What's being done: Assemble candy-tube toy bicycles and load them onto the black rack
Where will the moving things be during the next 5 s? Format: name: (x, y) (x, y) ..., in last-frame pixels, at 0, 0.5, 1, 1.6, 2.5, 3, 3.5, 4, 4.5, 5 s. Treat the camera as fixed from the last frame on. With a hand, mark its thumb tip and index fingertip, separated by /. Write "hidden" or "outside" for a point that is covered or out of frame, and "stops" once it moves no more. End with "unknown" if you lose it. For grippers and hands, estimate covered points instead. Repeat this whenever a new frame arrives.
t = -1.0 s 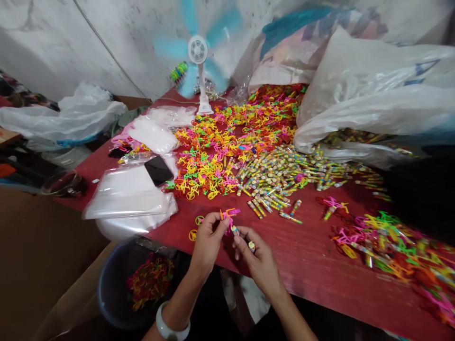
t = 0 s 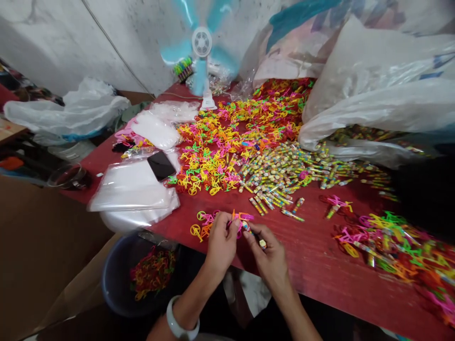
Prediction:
pink and orange toy bicycle: (240, 222) (248, 229) (314, 227) (323, 223) stops
candy tube: (247, 227) (247, 238) (326, 236) (337, 230) (337, 230) (337, 230) (337, 230) hidden hidden hidden
candy tube: (262, 243) (262, 255) (349, 251) (246, 224) (249, 225) (251, 227) (243, 232) (333, 239) hidden hidden
pink toy bicycle with green wheel: (206, 218) (206, 218) (215, 217) (227, 212) (241, 226) (245, 223) (243, 223) (321, 230) hidden hidden
orange and yellow toy bicycle: (200, 231) (200, 231) (200, 231) (200, 231) (200, 231) (200, 231) (200, 231) (232, 213) (223, 212) (243, 219)
candy tube: hidden hidden hidden hidden hidden hidden hidden (258, 206) (254, 202) (254, 218)
left hand: (237, 220)/(237, 228) (238, 228)/(239, 235) (219, 218)/(221, 210) (231, 216)/(230, 216) (241, 222)/(239, 228) (242, 220)/(242, 226) (234, 224)/(234, 230) (235, 222)/(234, 215) (225, 210)/(223, 213) (235, 217)/(232, 218)
right hand: (247, 234)/(244, 227) (252, 248)/(246, 239) (321, 238)/(332, 227) (233, 225)/(239, 210) (246, 230)/(246, 225) (250, 230)/(249, 225) (252, 241)/(241, 236) (323, 240)/(326, 235) (255, 206)/(252, 202) (247, 218)/(244, 216)

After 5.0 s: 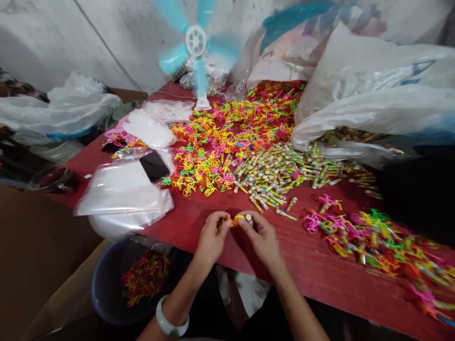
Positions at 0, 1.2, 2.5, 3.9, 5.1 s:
orange and yellow toy bicycle: (238, 220) (242, 223) (360, 210) stops
candy tube: (249, 219) (244, 230) hidden hidden hidden
green and yellow toy bicycle: hidden hidden hidden (240, 212) (238, 223)
left hand: (230, 218)/(228, 219) (237, 221)/(237, 227) (227, 194)/(232, 185) (232, 216)/(228, 204) (240, 221)/(238, 229)
right hand: (242, 219)/(239, 217) (247, 232)/(243, 236) (295, 201)/(293, 202) (250, 215)/(250, 220) (245, 231)/(244, 236)

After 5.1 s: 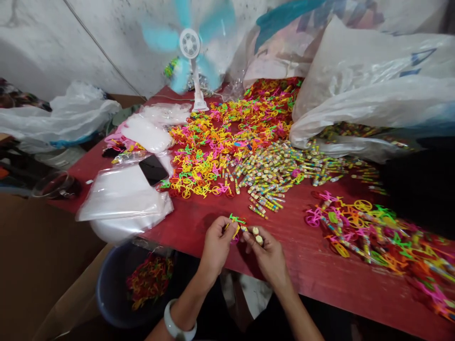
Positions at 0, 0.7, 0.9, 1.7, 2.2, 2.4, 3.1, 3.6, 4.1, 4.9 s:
green and yellow toy bicycle: (237, 224) (237, 226) (238, 226) (358, 191) hidden hidden hidden hidden hidden hidden
candy tube: (245, 230) (240, 233) (240, 235) (354, 206) hidden hidden hidden hidden hidden hidden
candy tube: (255, 231) (252, 237) (248, 242) (363, 229) (235, 218) (236, 227) (236, 226) (250, 236) hidden hidden
candy tube: (259, 240) (257, 243) (252, 249) (363, 239) (243, 224) (246, 222) (247, 234) (266, 238) (349, 236) (236, 226)
yellow and pink toy bicycle: hidden hidden (220, 190) (214, 183) (223, 212) (229, 219) (230, 218) (244, 233) (331, 222) hidden
yellow toy bicycle: hidden hidden hidden hidden hidden hidden hidden hidden (193, 184) (222, 222)
left hand: (238, 223)/(236, 231) (232, 226)/(231, 236) (232, 228)/(231, 237) (223, 193)/(227, 187) (228, 215)/(221, 213) (232, 218)/(228, 220) (226, 219)/(229, 224) (240, 230)/(239, 237) (207, 193)/(204, 186) (226, 219)/(221, 210)
right hand: (243, 232)/(243, 237) (239, 238)/(240, 240) (240, 242)/(237, 240) (345, 221)/(349, 213) (233, 222)/(231, 216) (234, 220)/(233, 226) (240, 232)/(235, 229) (248, 237)/(248, 243) (318, 228)/(320, 217) (234, 225)/(229, 218)

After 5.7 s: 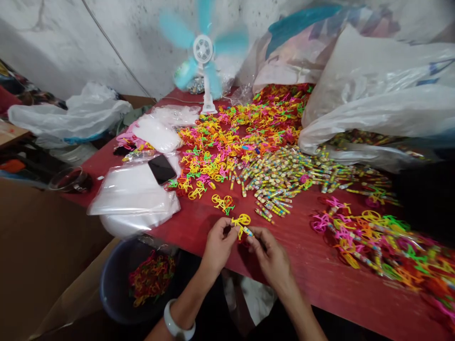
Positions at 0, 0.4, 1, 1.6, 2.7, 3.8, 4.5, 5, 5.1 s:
candy tube: (249, 232) (248, 232) (261, 239) hidden hidden hidden hidden hidden hidden
yellow toy bicycle: (241, 224) (241, 225) (253, 230) (331, 219) hidden hidden hidden hidden hidden
orange toy bicycle with yellow wheels: (222, 202) (222, 202) (222, 202) (222, 203) (239, 225) (294, 224) (303, 243) (309, 258) (309, 258)
candy tube: hidden hidden (263, 215) (258, 214) (248, 229) (310, 231) (319, 250) (326, 263) (327, 266)
pink toy wheel: (246, 241) (246, 241) (246, 241) (246, 241) (246, 241) (246, 241) (246, 241) (226, 242) hidden
green toy bicycle piece: (229, 210) (229, 210) (229, 210) (229, 210) (229, 210) (229, 210) (224, 234) (221, 254) hidden
left hand: (239, 226)/(238, 228) (236, 227)/(237, 229) (246, 229)/(247, 230) (218, 211)/(221, 209) (238, 223)/(239, 228) (248, 215)/(246, 207) (214, 235)/(222, 230) (230, 247)/(224, 222) (230, 256)/(223, 229)
right hand: (249, 237)/(244, 234) (252, 235)/(246, 237) (265, 236)/(262, 245) (263, 216)/(259, 214) (253, 236)/(245, 226) (314, 238)/(314, 226) (227, 210)/(218, 205) (236, 232)/(230, 224) (229, 247)/(223, 232)

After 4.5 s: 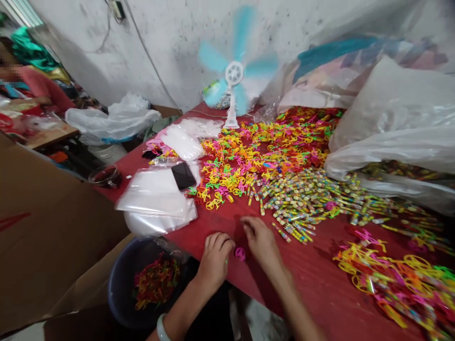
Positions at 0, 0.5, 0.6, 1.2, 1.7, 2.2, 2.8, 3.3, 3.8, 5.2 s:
orange toy bicycle with yellow wheels: (329, 277) (337, 296) stops
candy tube: (350, 289) (359, 308) (361, 312) stops
green toy bicycle piece: (239, 242) (234, 270) hidden hidden hidden hidden hidden hidden hidden hidden
green toy bicycle with yellow wheels: hidden hidden hidden (210, 204) (220, 210) (226, 222) (249, 241) (253, 247) (336, 260) (336, 260)
candy tube: hidden hidden hidden hidden (249, 213) (251, 221) (251, 250) (257, 253) hidden hidden
candy tube: hidden hidden hidden hidden hidden hidden (266, 230) (266, 230) (266, 230) (255, 246)
left hand: (229, 249)/(238, 245) (246, 265)/(242, 237) (246, 275)/(241, 244) (184, 240)/(182, 225) (218, 223)/(225, 214) (224, 229)/(227, 223) (244, 241)/(244, 246) (249, 246)/(247, 253) (216, 203)/(212, 192) (246, 239)/(242, 242)
right hand: (245, 225)/(236, 218) (253, 250)/(246, 240) (244, 264)/(239, 247) (221, 229)/(214, 220) (253, 227)/(245, 216) (255, 225)/(253, 224) (256, 255)/(250, 250) (261, 256)/(255, 254) (364, 269)/(381, 256) (258, 249)/(252, 243)

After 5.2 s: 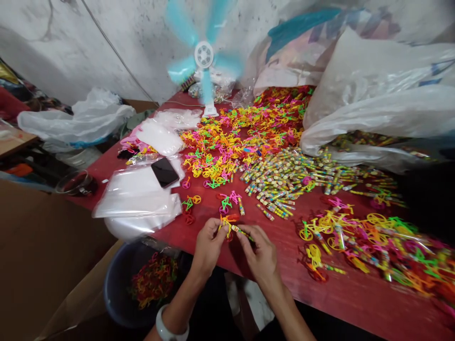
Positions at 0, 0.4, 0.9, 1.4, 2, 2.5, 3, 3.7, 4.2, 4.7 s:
candy tube: (239, 231) (234, 231) (300, 220) hidden hidden hidden hidden hidden hidden hidden
candy tube: (241, 206) (241, 206) (241, 206) (241, 210) (241, 223) (234, 232) (255, 234) hidden hidden hidden
yellow and orange toy bicycle: (227, 225) (228, 227) (290, 210) (328, 196) stops
green and orange toy bicycle: (191, 202) (191, 202) (191, 202) (214, 214) (218, 218) (230, 224) (248, 226) (321, 222) (321, 222) hidden
green toy bicycle with pink wheels: (225, 203) (225, 203) (225, 203) (225, 203) (225, 203) (225, 203) (225, 203) (224, 204) (230, 216) (227, 227)
candy tube: hidden hidden hidden hidden hidden hidden (266, 214) (266, 214) (260, 213) (260, 223)
left hand: (229, 225)/(227, 229) (228, 227)/(225, 236) (216, 211)/(217, 206) (211, 220)/(212, 211) (220, 220)/(219, 224) (224, 224)/(228, 227) (222, 227)/(226, 223) (168, 246)/(178, 239) (233, 221)/(229, 212) (228, 223)/(227, 224)
right hand: (242, 233)/(236, 229) (241, 236)/(232, 229) (299, 227)/(304, 215) (250, 218)/(237, 208) (246, 225)/(241, 222) (237, 232)/(230, 230) (263, 236)/(256, 233) (227, 213)/(220, 205) (262, 213)/(258, 209) (264, 227)/(261, 226)

